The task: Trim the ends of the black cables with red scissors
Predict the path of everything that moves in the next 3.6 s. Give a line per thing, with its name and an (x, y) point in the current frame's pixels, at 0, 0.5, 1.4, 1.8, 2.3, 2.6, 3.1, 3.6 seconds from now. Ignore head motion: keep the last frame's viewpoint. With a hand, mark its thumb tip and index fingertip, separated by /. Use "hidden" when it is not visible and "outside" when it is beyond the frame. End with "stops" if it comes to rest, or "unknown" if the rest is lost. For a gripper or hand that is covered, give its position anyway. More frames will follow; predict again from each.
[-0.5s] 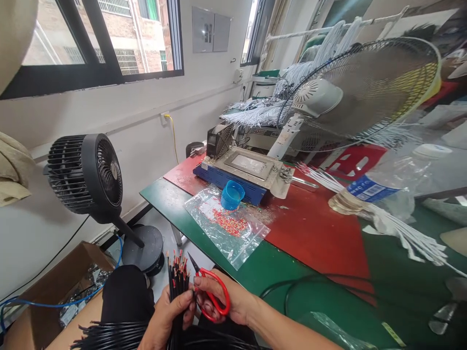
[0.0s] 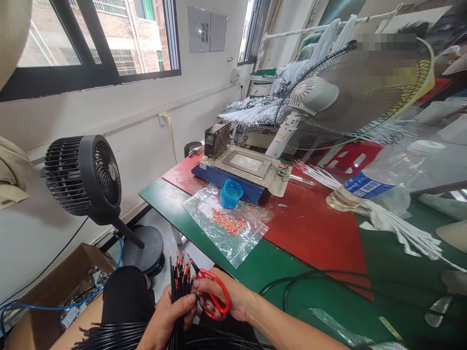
bundle of black cables: (180, 296) (179, 294) (176, 290) (173, 289) stops
left hand: (195, 293)/(193, 303) (193, 294)/(194, 300) (193, 286)/(189, 283) stops
right hand: (193, 281)/(202, 302) (193, 279)/(195, 297) (191, 279)/(200, 290) (193, 275)/(200, 291) stops

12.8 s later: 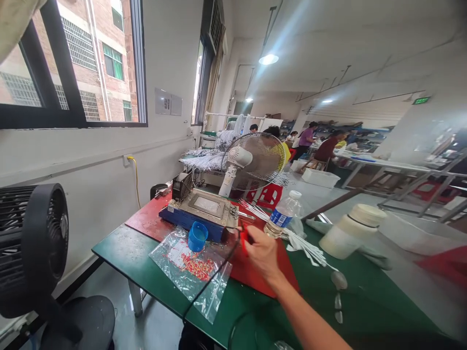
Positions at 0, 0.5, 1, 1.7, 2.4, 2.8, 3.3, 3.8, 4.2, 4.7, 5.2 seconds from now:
red-handled scissors: (244, 240) (233, 277) (216, 331) (192, 349) outside outside outside (192, 347) outside outside outside

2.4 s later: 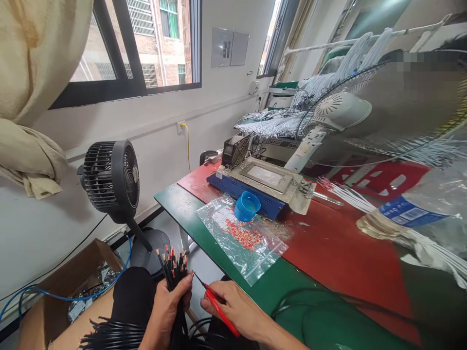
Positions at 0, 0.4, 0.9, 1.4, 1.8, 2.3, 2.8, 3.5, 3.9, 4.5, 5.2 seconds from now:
red-handled scissors: (216, 303) (217, 304) (218, 301) (226, 287) (223, 293) (225, 293) (223, 297) (224, 305) (225, 306) (223, 302) (221, 301)
bundle of black cables: (175, 282) (178, 282) (181, 279) (185, 288) (188, 290) (189, 292) (189, 294) (191, 299) (191, 300) (187, 295) (185, 294)
left hand: (191, 272)/(189, 284) (194, 273)/(191, 286) (199, 273)/(196, 281) (203, 288)/(200, 288) (208, 291)/(205, 302) (205, 293)/(206, 303) (204, 294)/(205, 301) (206, 307)/(209, 311) (207, 311)/(207, 306) (205, 299)/(204, 304) (203, 294)/(203, 297)
right hand: (200, 302)/(221, 309) (201, 298)/(225, 310) (207, 295)/(229, 309) (211, 273)/(212, 298) (206, 287)/(215, 304) (210, 279)/(212, 306) (209, 281)/(212, 308) (208, 293)/(211, 313) (207, 299)/(210, 315) (209, 289)/(210, 315) (208, 287)/(209, 317)

